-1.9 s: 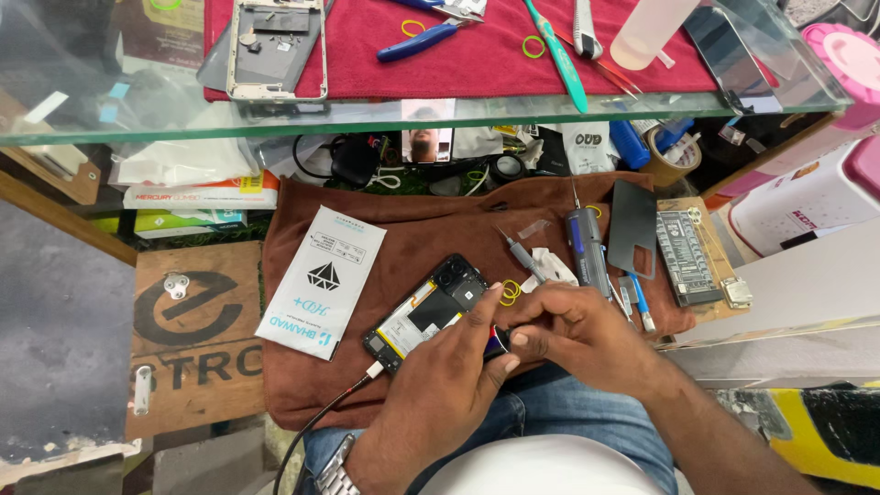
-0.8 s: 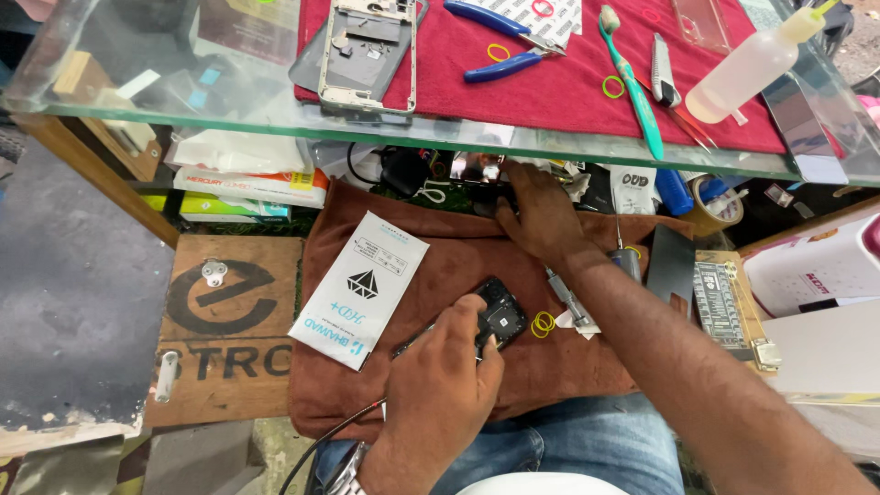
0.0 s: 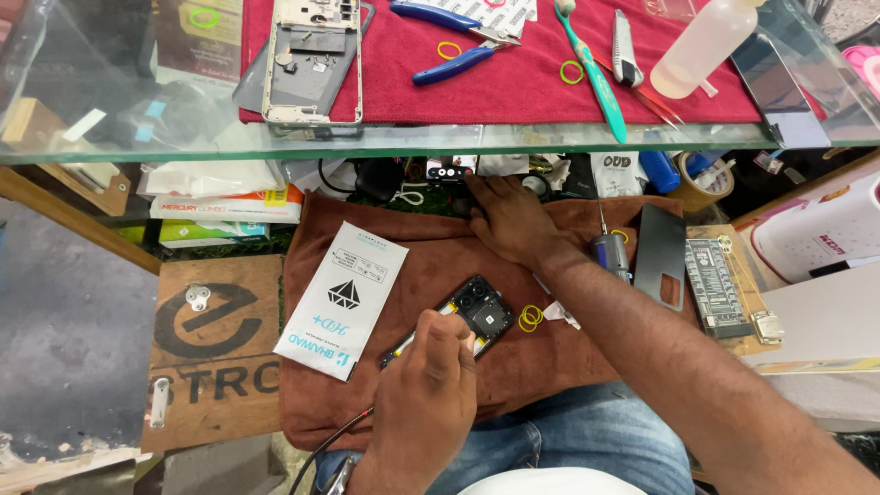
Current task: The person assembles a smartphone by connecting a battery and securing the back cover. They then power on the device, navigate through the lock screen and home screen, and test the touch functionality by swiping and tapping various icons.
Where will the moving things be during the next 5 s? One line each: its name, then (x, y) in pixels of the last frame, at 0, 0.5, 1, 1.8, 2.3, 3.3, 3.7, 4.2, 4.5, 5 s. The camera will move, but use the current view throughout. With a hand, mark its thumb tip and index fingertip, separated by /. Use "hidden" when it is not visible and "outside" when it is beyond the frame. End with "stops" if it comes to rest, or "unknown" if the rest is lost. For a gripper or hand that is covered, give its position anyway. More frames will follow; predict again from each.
black smartphone: (470, 313) (470, 313) (470, 313) (479, 337) (456, 337) (456, 337) (454, 338) (457, 340) (461, 330) (465, 350)
black phone back cover: (660, 257) (660, 257) (660, 257) (684, 244) (462, 351) (448, 336) (447, 337) (450, 338) (453, 327) (454, 345)
red and blue glue tube: hidden (358, 345) (375, 215) (397, 219) stops
black charging cable with white plug: (330, 437) (330, 437) (330, 437) (330, 437) (330, 437) (330, 437) (330, 437) (330, 437) (354, 427) (395, 409)
left hand: (468, 346)/(458, 332) (471, 274)/(454, 257) (449, 214)/(453, 189) (460, 390)/(425, 311) (464, 408)/(427, 327) (441, 401)/(395, 339) (439, 399)/(399, 335) (443, 394)/(401, 337) (455, 366)/(418, 318) (454, 313)/(443, 322)
right hand: (475, 215)/(470, 172) (558, 286)/(560, 259) (614, 331)/(619, 314) (662, 242)/(710, 209) (501, 373)/(459, 301) (493, 291)/(480, 275) (495, 296)/(480, 278) (493, 297)/(483, 280) (492, 302)/(487, 278) (490, 318)/(494, 288)

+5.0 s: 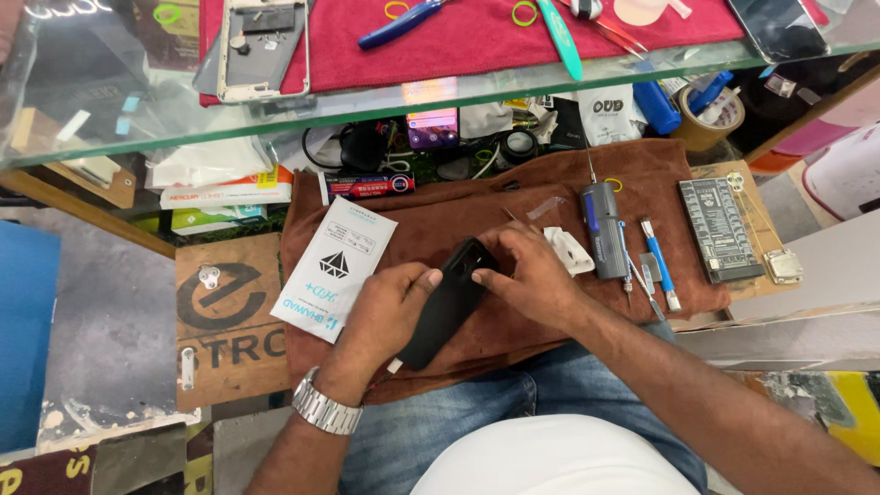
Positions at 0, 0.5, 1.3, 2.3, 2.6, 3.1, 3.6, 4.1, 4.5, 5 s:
black smartphone: (443, 305) (467, 299) (500, 342) (507, 343) (538, 313) (501, 285) (492, 267) (475, 261) (466, 250) (484, 239)
black phone back cover: (444, 305) (467, 299) (500, 348) (507, 346) (538, 313) (501, 285) (492, 267) (475, 261) (466, 250) (484, 239)
black charging cable with white plug: (393, 367) (376, 385) (331, 432) (433, 415) (464, 410) (456, 430) (457, 411) (456, 409) (462, 403) (476, 399)
left hand: (436, 273)/(430, 282) (432, 274)/(434, 289) (478, 311)/(483, 314) (502, 315)/(504, 312) (490, 323)/(505, 333) (441, 295)/(490, 293) (478, 311)/(483, 276) (500, 322)/(471, 263) (504, 331)/(456, 248) (491, 330)/(468, 254)
right hand: (479, 277)/(481, 247) (513, 259)/(487, 259) (535, 348)/(522, 333) (574, 315)/(535, 309) (616, 257)/(573, 255) (531, 320)/(540, 341) (515, 322)/(511, 303) (520, 300)/(499, 289) (517, 326)/(502, 289) (536, 319)/(524, 276)

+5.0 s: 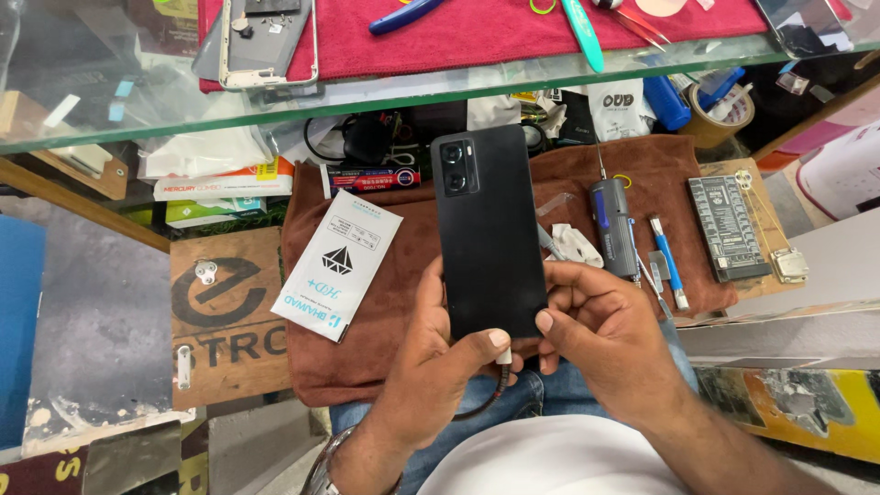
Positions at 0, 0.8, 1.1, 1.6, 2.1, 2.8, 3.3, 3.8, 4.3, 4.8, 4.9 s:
black smartphone: (490, 237) (486, 281) (514, 294) (551, 265) (551, 276) (431, 290) (440, 292) (451, 291) (450, 289) (429, 279) (425, 286)
black phone back cover: (490, 237) (486, 281) (514, 294) (551, 265) (557, 276) hidden hidden hidden hidden hidden hidden
black charging cable with white plug: (487, 403) (518, 409) (514, 410) (515, 408) (365, 422) (281, 386) (291, 386) (309, 374) (307, 411) (480, 432) (477, 424)
left hand: (499, 331)/(473, 252) (503, 325)/(483, 287) (519, 344)/(496, 299) (515, 334)/(517, 271) (515, 320)/(514, 283) (418, 331)/(428, 306) (442, 328)/(424, 309) (452, 327)/(434, 263) (456, 324)/(431, 259) (428, 275)/(436, 252) (371, 275)/(440, 246)
right hand: (542, 319)/(530, 275) (551, 330)/(565, 349) (564, 317)/(557, 308) (592, 252)/(581, 242) (530, 299)/(546, 251) (497, 297)/(489, 265) (509, 290)/(508, 257) (526, 292)/(529, 250) (529, 288)/(531, 249) (492, 324)/(488, 268) (490, 332)/(487, 274)

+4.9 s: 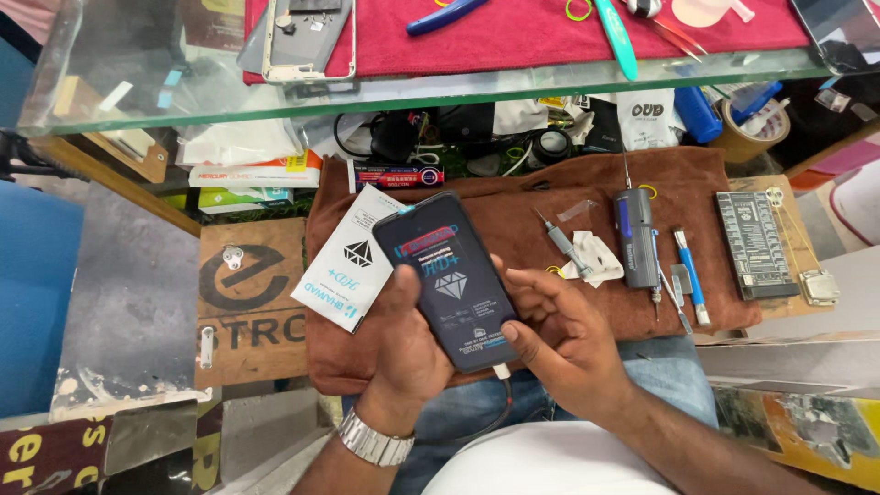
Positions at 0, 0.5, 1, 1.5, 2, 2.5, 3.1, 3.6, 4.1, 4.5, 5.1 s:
black smartphone: (451, 283) (451, 287) (452, 289) (462, 294) (443, 295) (447, 305) (452, 303) (458, 305) (447, 291) (451, 294) (429, 283)
black charging cable with white plug: (495, 421) (464, 432) (468, 432) (471, 431) (467, 442) (465, 452) (470, 447) (471, 446) (476, 391) (466, 424) (463, 431)
left hand: (402, 268)/(468, 246) (376, 257)/(476, 240) (378, 261)/(472, 243) (387, 266)/(482, 247) (367, 259)/(467, 247) (378, 263)/(466, 252) (382, 266)/(476, 257) (387, 270)/(478, 255) (377, 262)/(487, 251) (381, 262)/(484, 247) (356, 256)/(450, 227)
right hand: (512, 333)/(511, 276) (478, 337)/(500, 274) (489, 325)/(494, 272) (489, 305)/(471, 292) (499, 333)/(491, 282) (498, 347)/(494, 296) (504, 347)/(501, 296) (509, 341)/(509, 294) (463, 397)/(453, 339) (478, 369)/(478, 314) (490, 372)/(468, 365)

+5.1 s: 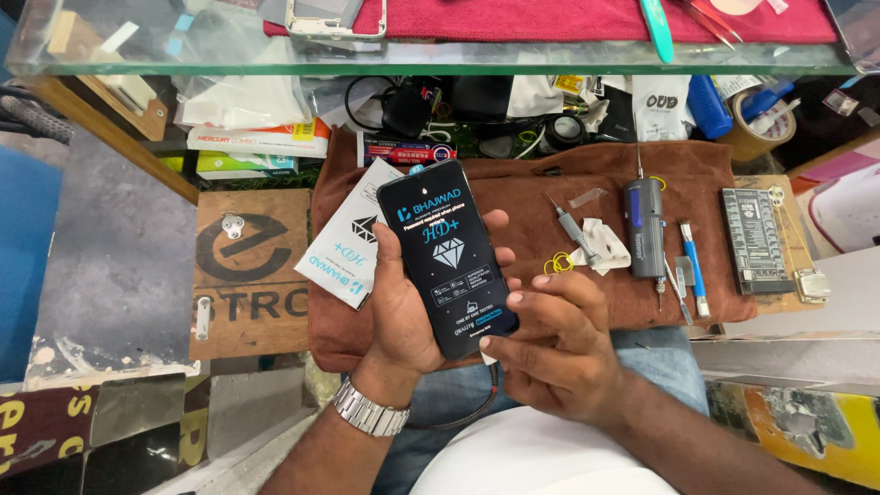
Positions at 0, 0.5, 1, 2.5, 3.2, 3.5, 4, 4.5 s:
black smartphone: (447, 258) (450, 261) (456, 264) (428, 253) (461, 268) (468, 283) (474, 290) (479, 298)
left hand: (371, 227)/(471, 202) (375, 229)/(480, 206) (383, 233)/(482, 206) (344, 233)/(441, 191) (379, 239)/(489, 211) (386, 237)/(520, 232) (401, 236)/(526, 254) (407, 240)/(528, 262)
right hand: (505, 353)/(486, 345) (522, 329)/(533, 298) (503, 345)/(532, 283) (522, 307)/(541, 247) (514, 341)/(536, 264) (537, 353)/(531, 279) (551, 351)/(528, 289) (566, 348)/(536, 294)

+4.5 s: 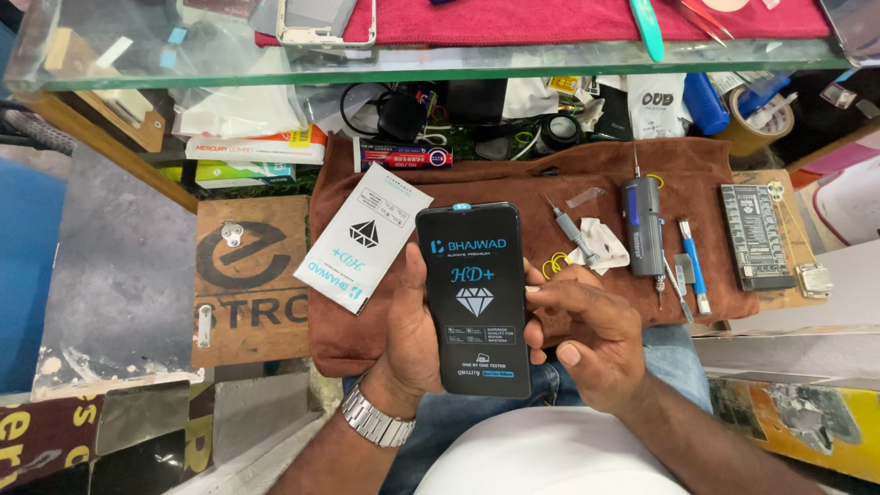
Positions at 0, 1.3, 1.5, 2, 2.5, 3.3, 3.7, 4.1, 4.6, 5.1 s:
black smartphone: (474, 301) (453, 268) (437, 263) (446, 265) (474, 280) (502, 301) (458, 272) (438, 262) stops
left hand: (401, 245)/(523, 264) (364, 248)/(476, 226) (346, 242)/(464, 218) (356, 245)/(470, 219) (388, 255)/(501, 235) (426, 273)/(530, 269) (365, 246)/(480, 223) (347, 241)/(464, 219) (351, 245)/(466, 219) (350, 245)/(473, 225)
right hand: (563, 350)/(532, 296) (484, 377)/(476, 331) (490, 377)/(484, 343) (495, 370)/(495, 331) (489, 361)/(487, 302) (520, 310)/(577, 232) (513, 338)/(518, 296) (491, 369)/(482, 341) (504, 346)/(500, 326) (498, 352)/(490, 337)

